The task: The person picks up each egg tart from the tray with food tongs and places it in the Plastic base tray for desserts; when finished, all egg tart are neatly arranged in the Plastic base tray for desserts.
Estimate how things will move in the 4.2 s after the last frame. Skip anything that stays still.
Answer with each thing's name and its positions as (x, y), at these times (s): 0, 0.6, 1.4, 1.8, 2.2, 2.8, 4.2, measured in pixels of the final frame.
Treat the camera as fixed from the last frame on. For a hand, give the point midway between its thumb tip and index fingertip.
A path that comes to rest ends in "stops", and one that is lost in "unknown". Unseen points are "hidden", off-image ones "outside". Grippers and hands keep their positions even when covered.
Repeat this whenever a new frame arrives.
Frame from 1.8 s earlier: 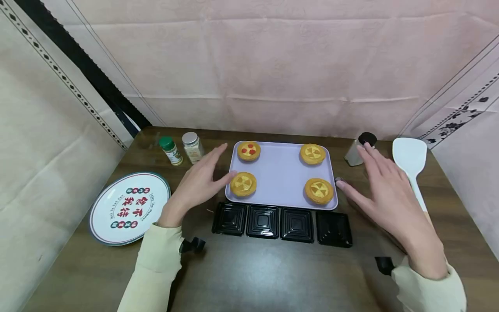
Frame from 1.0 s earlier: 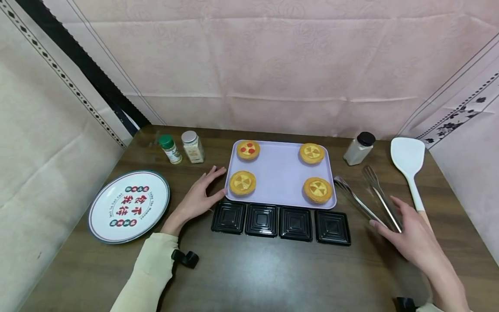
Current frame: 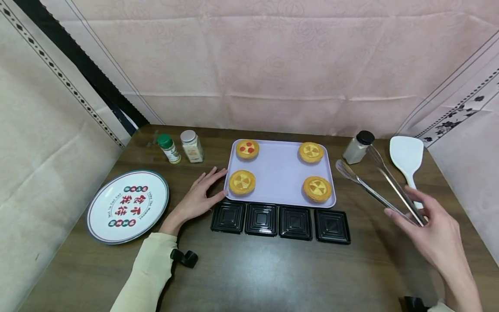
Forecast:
metal food tongs: (384, 186) (349, 163) (344, 166) (344, 167) (344, 166) (343, 168) (287, 205)
egg tart with yellow wedges: (311, 153) (311, 153) (311, 153) (311, 153) (311, 153) (312, 152) (236, 202)
right hand: (394, 199) (357, 174) (352, 174) (350, 173) (350, 173) (349, 174) (301, 208)

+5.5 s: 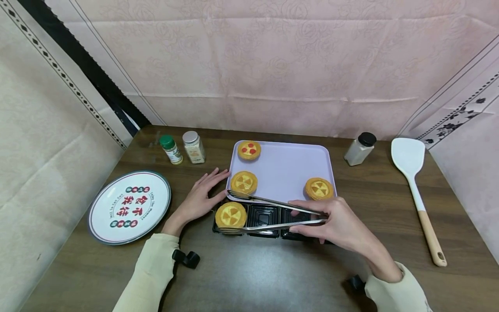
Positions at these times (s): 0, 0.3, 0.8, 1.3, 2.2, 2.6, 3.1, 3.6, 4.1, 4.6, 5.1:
metal food tongs: (274, 215) (280, 205) (287, 159) (281, 161) (274, 164) (269, 163) (270, 162) (281, 158) (315, 176) (316, 222) (316, 231)
egg tart with red dots: (249, 151) (249, 151) (249, 151) (249, 151) (249, 151) (249, 151) (249, 152) (254, 142) (269, 158) (265, 210) (265, 221)
right hand: (290, 218) (296, 208) (297, 169) (288, 167) (281, 169) (276, 169) (276, 168) (287, 165) (327, 187) (332, 231) (330, 238)

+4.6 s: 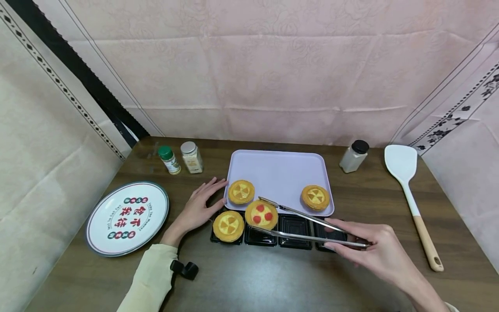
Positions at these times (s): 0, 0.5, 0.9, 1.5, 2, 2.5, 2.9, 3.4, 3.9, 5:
metal food tongs: (312, 227) (312, 236) (312, 237) (311, 236) (307, 212) (280, 197) (274, 195) stops
egg tart with red dots: (261, 216) (262, 227) stops
right hand: (328, 235) (326, 243) (326, 244) (326, 241) (321, 216) (292, 200) (284, 199) stops

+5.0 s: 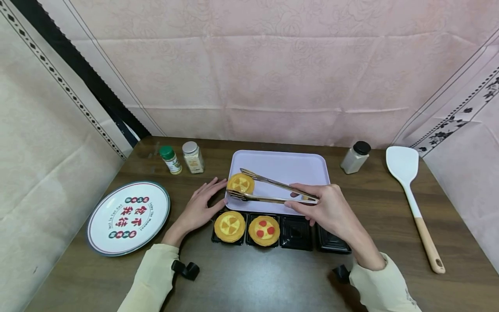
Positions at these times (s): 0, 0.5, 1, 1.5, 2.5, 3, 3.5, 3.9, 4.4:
metal food tongs: (276, 192) (301, 191) (349, 213) (356, 245) (353, 244) (367, 221) stops
egg tart with yellow wedges: (241, 185) (258, 180) (294, 192) (298, 226) (296, 233) stops
right hand: (286, 196) (313, 197) (364, 221) (372, 252) (368, 250) (381, 229) (379, 228) stops

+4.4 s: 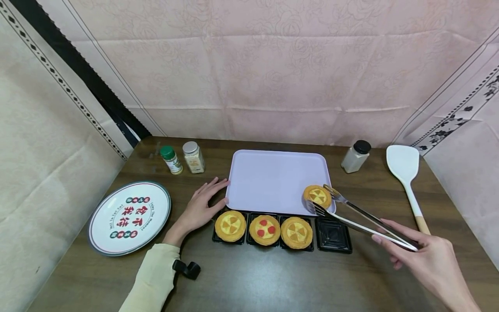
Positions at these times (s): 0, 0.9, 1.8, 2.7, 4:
metal food tongs: (366, 221) (396, 243) (399, 262) (394, 204) (376, 209)
egg tart with yellow wedges: (317, 198) (333, 209) (334, 230) stops
right hand: (378, 229) (411, 251) (421, 268) (409, 215) (389, 228)

